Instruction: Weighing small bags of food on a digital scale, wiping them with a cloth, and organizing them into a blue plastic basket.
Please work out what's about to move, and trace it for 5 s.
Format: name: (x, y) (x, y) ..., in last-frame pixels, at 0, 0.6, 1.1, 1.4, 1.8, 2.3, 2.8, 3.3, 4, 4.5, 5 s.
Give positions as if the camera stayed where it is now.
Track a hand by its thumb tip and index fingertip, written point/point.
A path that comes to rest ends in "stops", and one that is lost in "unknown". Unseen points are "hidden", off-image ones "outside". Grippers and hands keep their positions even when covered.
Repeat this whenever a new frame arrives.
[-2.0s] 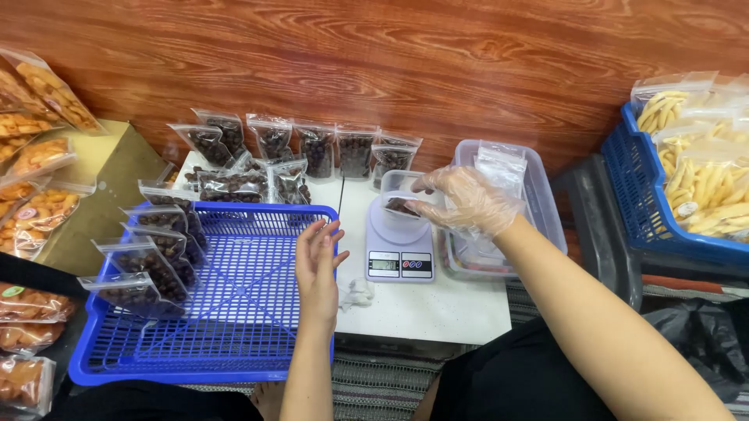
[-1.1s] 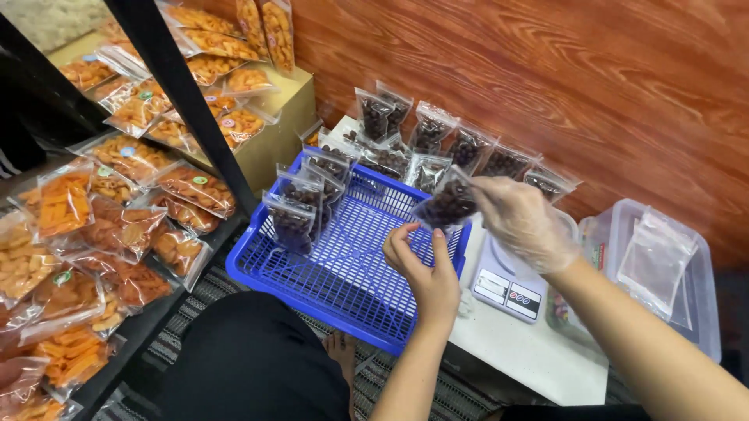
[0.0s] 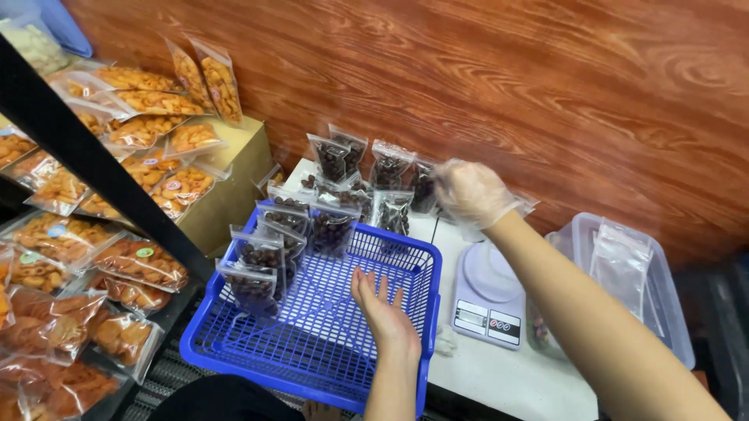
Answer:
clear zip bag of dark round snacks: hidden (490, 214) (517, 200) (564, 212) (550, 241) (531, 266) (532, 264) (525, 263) (471, 296) (459, 304) (461, 314)
crumpled white cloth: (445, 340) (445, 340) (445, 340) (445, 340) (445, 340) (445, 340) (445, 340) (445, 340) (445, 340) (464, 326) (491, 305)
left hand: (358, 277)/(357, 267) (368, 274)/(363, 262) (379, 277)/(370, 264) (383, 275)/(376, 261) (398, 278)/(390, 265) (450, 277)/(452, 265) (441, 273)/(439, 258) (448, 275)/(442, 257) (506, 316)/(474, 279) (472, 290)/(455, 271) (461, 281)/(458, 274)
right hand: (441, 182)/(433, 182) (502, 197)/(505, 198) (546, 179)/(542, 175) (607, 192)/(605, 188) (574, 229)/(573, 228) (544, 281)/(542, 265) (554, 265)/(555, 253) (520, 293)/(519, 253) (523, 252)/(494, 263) (441, 346)/(441, 345) (495, 316)/(497, 302)

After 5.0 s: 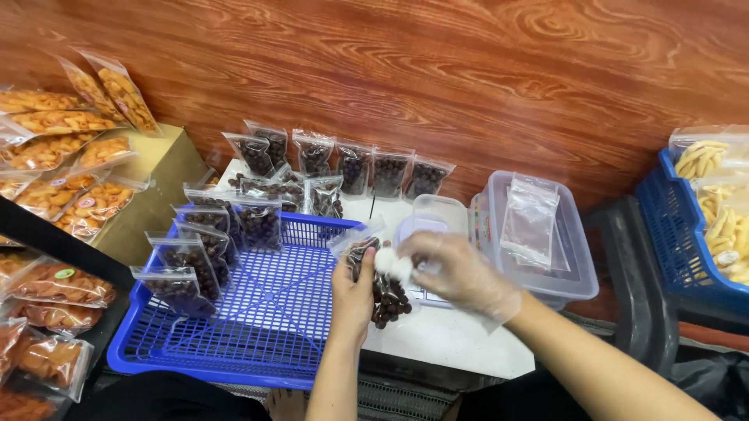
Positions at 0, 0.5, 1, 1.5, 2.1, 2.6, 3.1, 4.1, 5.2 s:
clear zip bag of dark round snacks: (376, 278) (381, 285) (384, 297) (379, 300) (372, 284) (359, 289) (361, 284) (382, 290) (369, 273)
crumpled white cloth: (393, 264) (367, 253) (364, 254) (367, 258) (372, 246) (351, 283) (354, 285) (389, 234) (418, 219)
left hand: (370, 248)/(373, 242) (357, 247)/(372, 236) (358, 255)/(363, 229) (346, 252)/(363, 234) (339, 250)/(369, 236) (318, 253)/(365, 236) (299, 261)/(360, 237) (391, 298)/(381, 232) (356, 253)/(364, 243)
right hand: (398, 273)/(399, 260) (383, 264)/(374, 258) (375, 260)/(377, 258) (375, 273)/(379, 271) (377, 260)/(383, 260) (364, 283)/(372, 285) (367, 285)/(375, 286) (394, 244)/(396, 249) (419, 220)/(403, 204)

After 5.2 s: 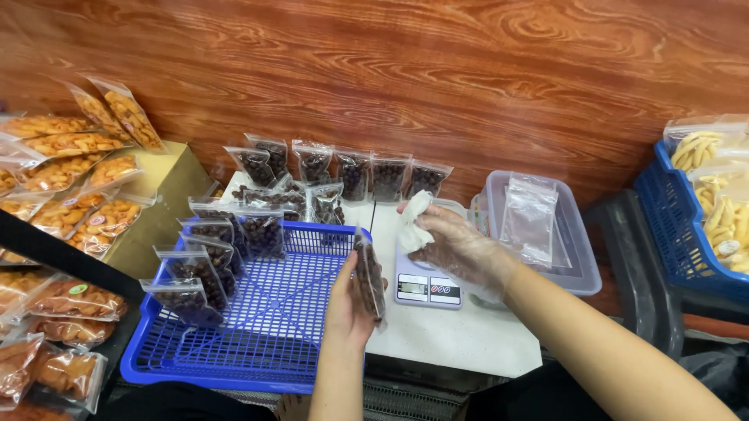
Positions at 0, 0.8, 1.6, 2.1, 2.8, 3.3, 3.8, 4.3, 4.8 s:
clear zip bag of dark round snacks: (369, 277) (375, 284) (389, 294) (392, 297) (390, 284) (362, 273) (361, 264) (376, 272) (390, 283)
crumpled white cloth: (413, 222) (366, 256) (383, 241) (372, 249) (384, 241) (353, 291) (359, 294) (366, 262) (382, 243)
left hand: (354, 258)/(363, 247) (371, 264)/(360, 234) (389, 290)/(384, 245) (393, 288)/(395, 255) (385, 270)/(374, 236) (332, 258)/(372, 243) (327, 257)/(368, 240) (378, 271)/(371, 241) (411, 287)/(395, 251)
right hand: (413, 222)/(399, 208) (384, 253)/(380, 249) (392, 239)/(388, 234) (381, 244)/(383, 246) (397, 241)/(398, 240) (369, 279)/(372, 285) (369, 279)/(376, 290) (380, 256)/(383, 257) (390, 235)/(396, 236)

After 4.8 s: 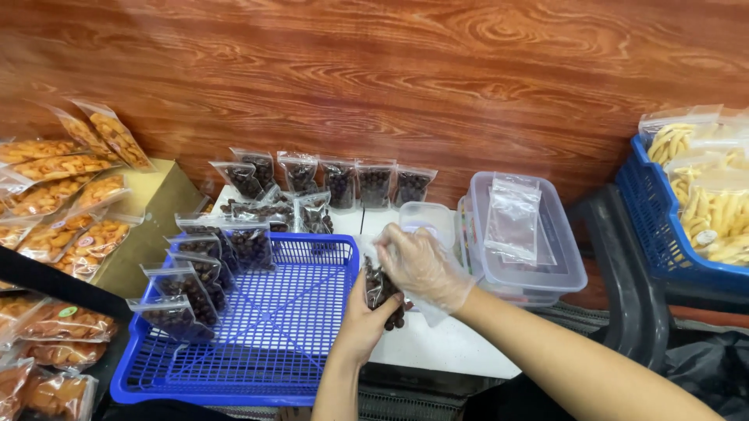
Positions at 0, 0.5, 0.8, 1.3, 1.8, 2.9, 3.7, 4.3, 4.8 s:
clear zip bag of dark round snacks: (383, 289) (362, 274) (325, 262) (376, 276) (387, 288) (392, 280) (390, 282) (390, 273) (443, 206)
crumpled white cloth: (372, 249) (396, 239) (384, 318) hidden hidden (401, 330) stops
left hand: (403, 292)/(387, 257) (386, 284)/(359, 243) (342, 263)/(323, 243) (370, 260)/(381, 261) (373, 261)/(377, 259) (383, 269)/(393, 270) (380, 264)/(391, 271) (400, 279)/(380, 260) (343, 261)/(335, 253)
right hand: (380, 242)/(386, 242) (401, 239)/(406, 240) (382, 312)/(391, 310) (384, 246)/(380, 260) (354, 275)/(368, 273) (382, 243)/(402, 263) (376, 264)/(385, 271) (404, 243)/(396, 244) (457, 192)/(452, 188)

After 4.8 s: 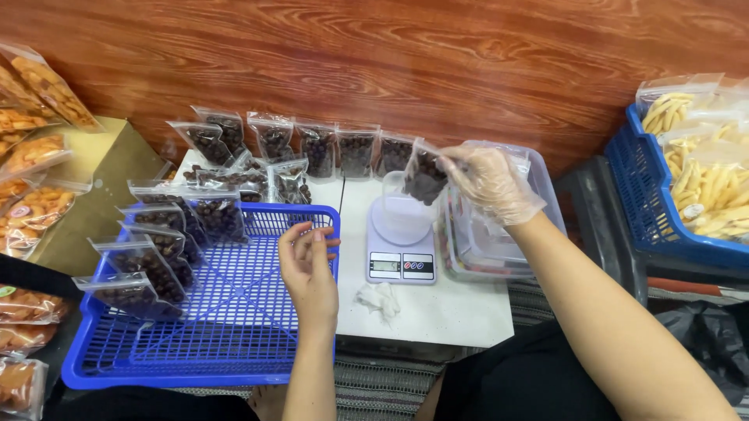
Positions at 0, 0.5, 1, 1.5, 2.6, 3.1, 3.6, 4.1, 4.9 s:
clear zip bag of dark round snacks: (426, 174) (411, 207) (410, 206) (404, 197) (204, 236) (201, 240) (196, 237) (203, 228) (203, 228)
left hand: (318, 234)/(309, 224) (319, 235)/(313, 225) (315, 236)/(313, 225) (397, 202)/(383, 167) (161, 137)/(161, 136) (173, 143)/(170, 139) (171, 141)/(168, 138) (175, 142)/(171, 138) (199, 154)/(185, 142)
right hand: (441, 160)/(436, 155) (425, 196)/(425, 189) (410, 225)/(410, 189) (417, 200)/(401, 195) (189, 217)/(190, 212) (184, 232)/(201, 214) (182, 219)/(201, 203) (291, 156)/(286, 151) (291, 156)/(297, 154)

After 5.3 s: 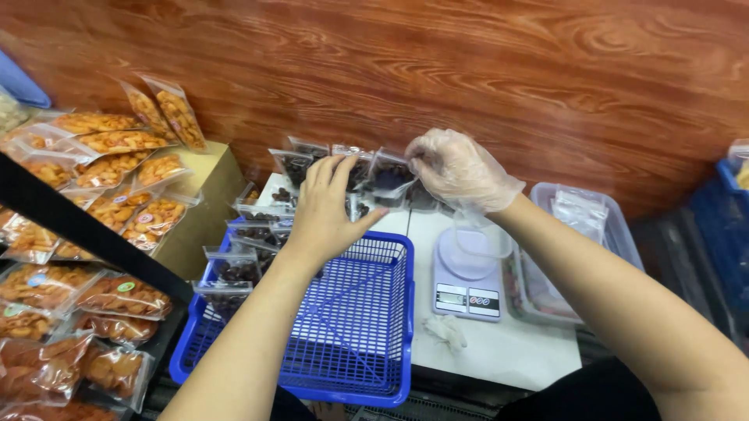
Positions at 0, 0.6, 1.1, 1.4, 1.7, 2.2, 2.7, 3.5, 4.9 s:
clear zip bag of dark round snacks: (391, 178) (470, 257) (495, 237) (491, 243) (494, 244) (494, 244) (501, 232) (406, 246) (444, 247)
crumpled white cloth: (445, 331) (445, 331) (445, 331) (445, 331) (445, 331) (445, 331) (445, 331) (439, 329) (455, 216)
left hand: (382, 212)/(360, 162) (466, 273)/(460, 255) (418, 277)/(426, 244) (412, 273)/(420, 242) (409, 269)/(415, 235) (407, 270)/(415, 233) (418, 267)/(425, 227) (428, 245)/(411, 233) (451, 193)/(454, 204)
right hand: (412, 165)/(410, 160) (473, 270)/(477, 270) (504, 250)/(495, 226) (503, 260)/(492, 225) (512, 257)/(503, 225) (511, 259)/(503, 230) (503, 226)/(502, 224) (443, 330)/(452, 327) (452, 228)/(461, 224)

